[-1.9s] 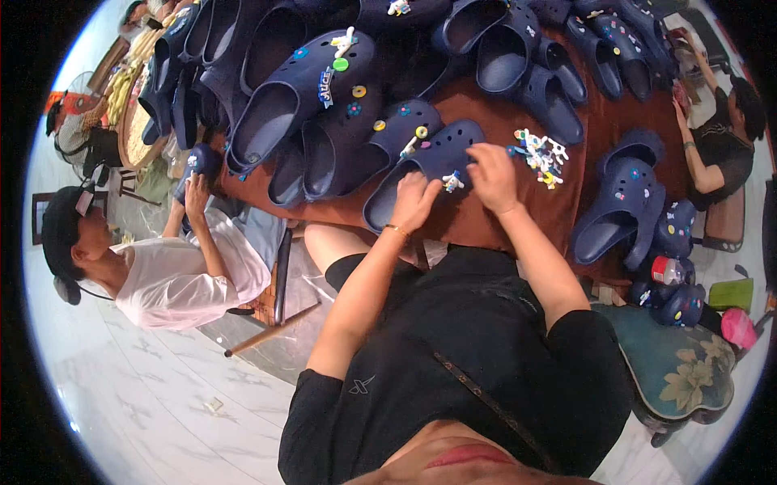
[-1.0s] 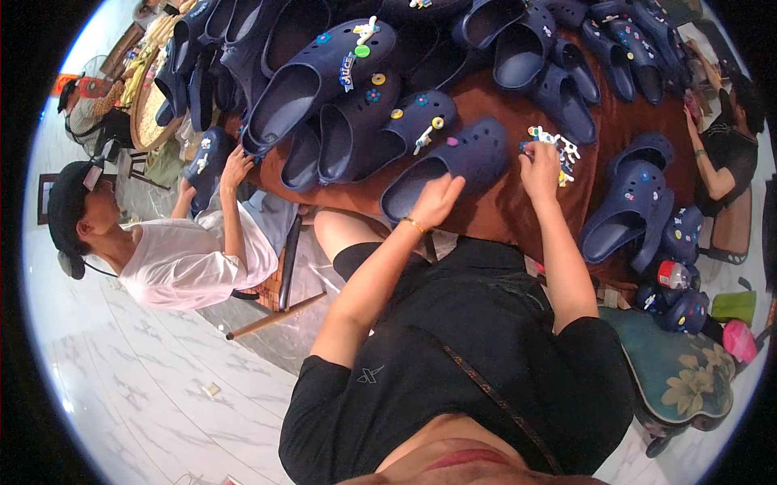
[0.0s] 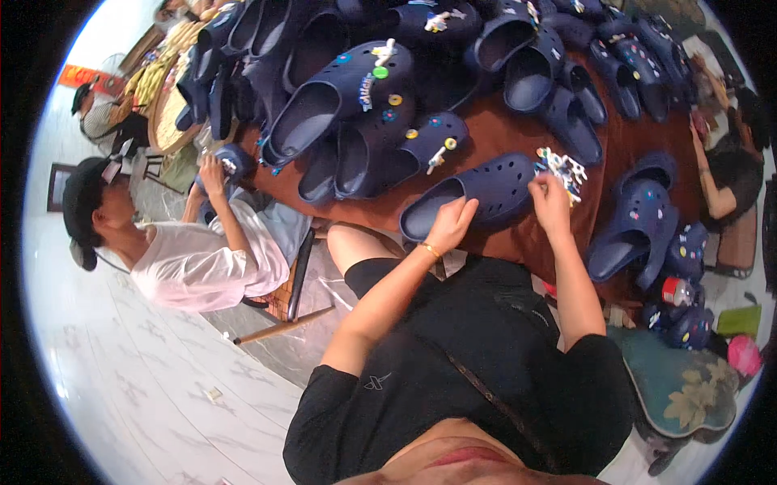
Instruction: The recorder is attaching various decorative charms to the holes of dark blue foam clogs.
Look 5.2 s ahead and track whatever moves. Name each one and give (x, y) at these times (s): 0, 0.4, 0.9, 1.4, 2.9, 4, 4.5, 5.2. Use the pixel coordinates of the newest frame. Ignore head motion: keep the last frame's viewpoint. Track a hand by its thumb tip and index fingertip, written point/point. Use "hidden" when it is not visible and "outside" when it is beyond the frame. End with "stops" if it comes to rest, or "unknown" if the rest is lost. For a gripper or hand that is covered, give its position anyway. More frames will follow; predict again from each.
dark blue foam clog: (471, 194) (497, 148) (632, 144) (626, 159) stops
dark blue foam clog: (334, 99) (334, 99) (356, 80) (334, 85) (473, 194) stops
blue lettered charm: (365, 92) (365, 92) (370, 87) (378, 80) (497, 219) hidden hidden hidden
round green charm: (380, 73) (380, 73) (386, 69) (390, 63) (510, 185) (506, 184) hidden hidden
white figure charm: (385, 52) (385, 52) (390, 48) (395, 37) (511, 165) stops
left hand: (476, 204)/(468, 212) (508, 212)/(507, 196) (347, 105)/(317, 97) (373, 96)/(350, 113) (483, 227)/(476, 208) stops
right hand: (535, 185)/(541, 181) (489, 211)/(499, 190) (627, 159)/(646, 157) (598, 162)/(601, 152) (504, 219)/(508, 218) (515, 191)/(519, 181) (512, 196)/(507, 189) (516, 181)/(519, 173)

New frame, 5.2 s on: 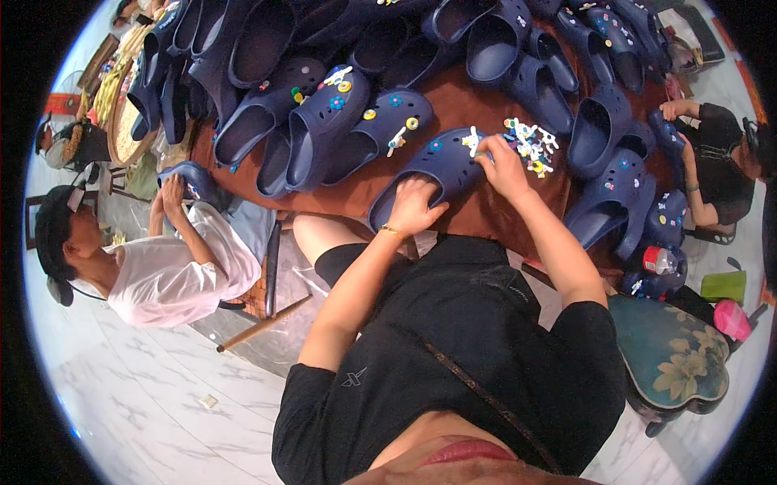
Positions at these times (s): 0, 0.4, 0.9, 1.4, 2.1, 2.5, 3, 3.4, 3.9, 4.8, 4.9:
dark blue foam clog: (433, 172) (426, 180) (427, 173) (422, 182) (426, 172) (442, 172) (535, 106) (584, 76) stops
dark blue foam clog: (324, 126) (324, 126) (324, 126) (324, 126) (324, 126) (324, 126) (324, 126) (328, 114) (406, 153) (420, 196) (417, 191)
white figure charm: (338, 76) (338, 76) (338, 76) (338, 76) (338, 76) (338, 76) (338, 76) (341, 78) (466, 126) hidden hidden
blue flower charm: (336, 103) (336, 103) (336, 103) (336, 103) (336, 103) (336, 103) (338, 104) (340, 104) (446, 165) hidden hidden
left hand: (445, 208)/(437, 190) (450, 212)/(440, 194) (446, 209)/(437, 191) (451, 210)/(440, 192) (445, 205)/(434, 190) (452, 201)/(443, 189) (470, 203)/(474, 158) (315, 132)/(304, 131) (415, 177)/(402, 179) (455, 206)/(435, 204) (452, 202)/(431, 202)
right hand: (481, 159)/(484, 151) (481, 158)/(470, 138) (487, 148)/(492, 140) (460, 138)/(453, 128) (447, 150)/(448, 146) (494, 180)/(501, 169) (497, 148)/(500, 137) (554, 126)/(564, 118) (508, 145)/(503, 137) (428, 158)/(442, 162) (426, 153)/(441, 160)

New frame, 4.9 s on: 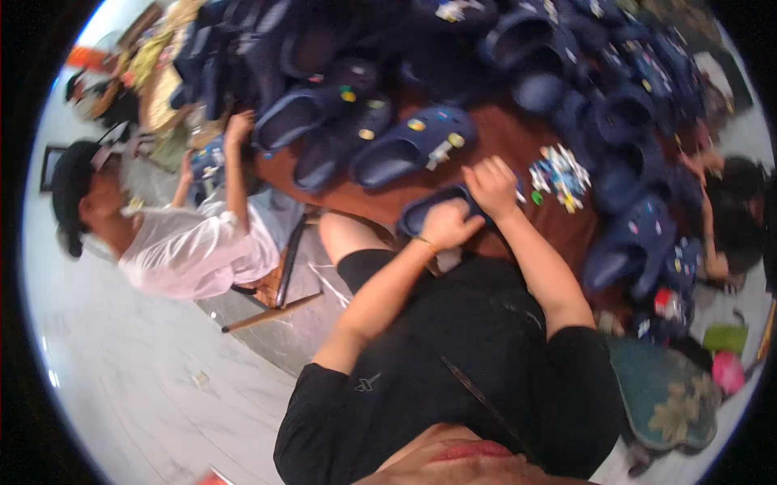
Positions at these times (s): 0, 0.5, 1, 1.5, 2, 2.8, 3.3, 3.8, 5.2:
dark blue foam clog: (452, 206) (454, 204) (450, 186) (447, 190) (451, 188) (452, 186) (451, 183) (453, 186) (562, 106)
left hand: (484, 223)/(463, 220) (487, 218)/(468, 221) (476, 194)/(458, 204) (476, 198)/(456, 208) (473, 195)/(453, 204) (477, 198)/(459, 208) (476, 193)/(459, 202) (478, 195)/(462, 205) (482, 196)/(482, 174)
right hand: (467, 171)/(480, 180) (480, 167)/(489, 180) (538, 143)/(531, 153) (485, 168)/(488, 149) (480, 166)/(489, 156) (493, 187)/(490, 172) (491, 191)/(491, 180) (485, 198)/(488, 189) (564, 140)/(580, 134)

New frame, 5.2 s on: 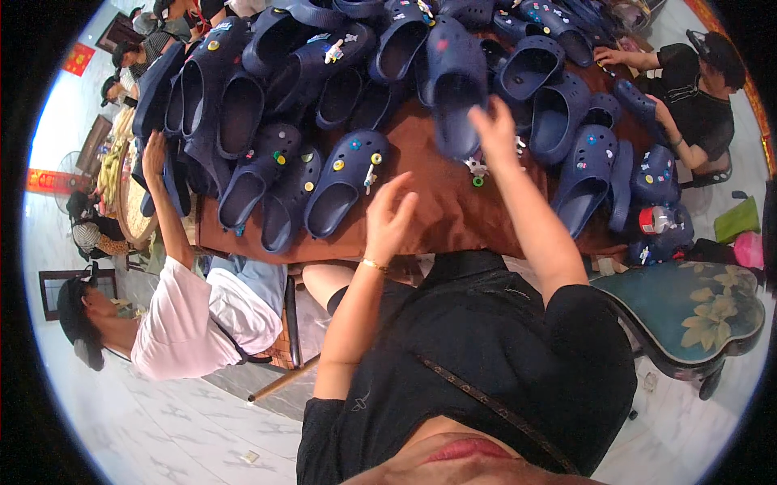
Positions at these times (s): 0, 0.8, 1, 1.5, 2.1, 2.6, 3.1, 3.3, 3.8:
dark blue foam clog: (456, 85) (469, 60) stops
dark blue foam clog: (346, 182) (378, 196) (381, 200) (377, 198) (390, 210) (394, 198) stops
white figure charm: (370, 177) (394, 193) (399, 195) hidden hidden hidden hidden hidden hidden
left hand: (410, 200)/(404, 181) (392, 201)/(388, 212) (394, 206)/(396, 216) (403, 203)/(395, 212) (420, 218)/(409, 218) (419, 215)/(404, 221) stops
right hand: (469, 115)/(486, 101) (402, 192)/(388, 175) (404, 201)/(396, 184) (385, 169)/(379, 166) (389, 190)/(385, 184) (405, 162)/(399, 156) (420, 181)/(411, 169) (423, 181)/(414, 171) (426, 180)/(416, 173)

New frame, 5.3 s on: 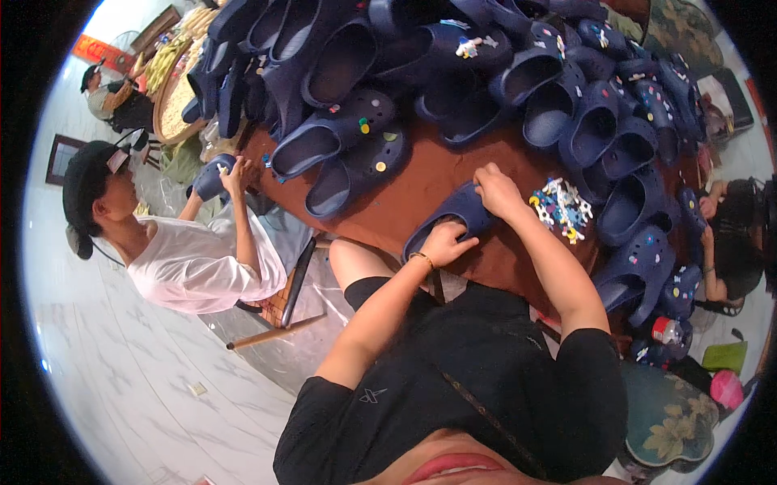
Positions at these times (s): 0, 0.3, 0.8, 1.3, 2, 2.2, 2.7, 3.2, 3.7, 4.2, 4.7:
dark blue foam clog: (454, 217) (451, 216) (453, 210) (399, 194) (407, 192) (407, 190) (400, 201) (397, 195) stops
dark blue foam clog: (447, 51) (447, 51) (447, 51) (447, 51) (436, 51) (441, 52) (463, 188) (478, 197) (477, 213) (481, 209) (479, 206)
blue lettered charm: hidden hidden hidden hidden hidden hidden (474, 147) (471, 172) hidden hidden hidden
white figure charm: (469, 46) (469, 46) (469, 46) (469, 46) hidden hidden hidden (506, 173) hidden hidden hidden
left hand: (477, 242)/(459, 240) (476, 240)/(457, 238) (469, 233)/(450, 230) (416, 216)/(403, 213) (422, 212)/(412, 204) (422, 210)/(412, 203) (415, 220)/(403, 204) (462, 220)/(467, 211) (486, 234)/(486, 227) (488, 226)/(490, 217) (488, 227)/(491, 219)
right hand: (479, 188)/(480, 182) (480, 188)/(483, 182) (548, 183)/(552, 175) (520, 160)/(521, 148) (446, 56)/(446, 49) (461, 56)/(465, 46) (500, 203)/(500, 191) (500, 201)/(495, 193) (463, 188)/(468, 184) (451, 166)/(466, 168) (494, 168)/(499, 169)

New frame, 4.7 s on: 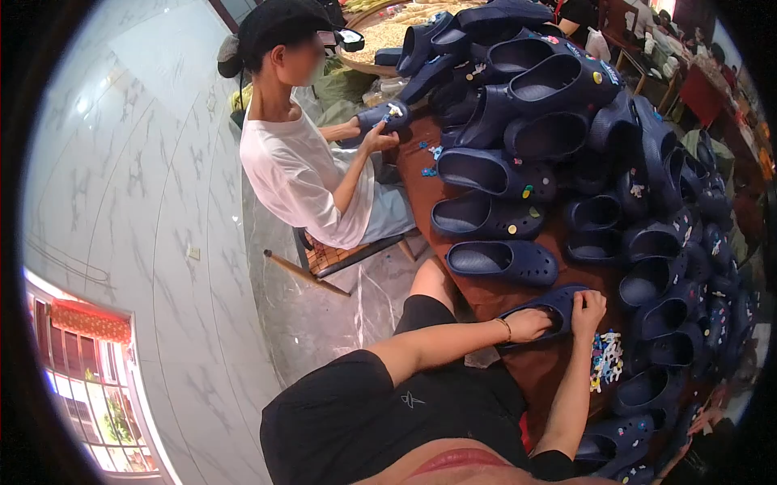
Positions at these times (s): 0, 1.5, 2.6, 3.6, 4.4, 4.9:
left hand: (544, 334)/(550, 329) (544, 332)/(547, 328) (541, 326)/(543, 325) (536, 325)/(541, 319) (492, 274)/(496, 270) (516, 313)/(512, 273)
right hand: (583, 294)/(584, 297) (588, 302)/(585, 311) (592, 313)/(582, 324) (604, 362)/(603, 363) (536, 334)/(567, 331) (633, 272)/(643, 280)

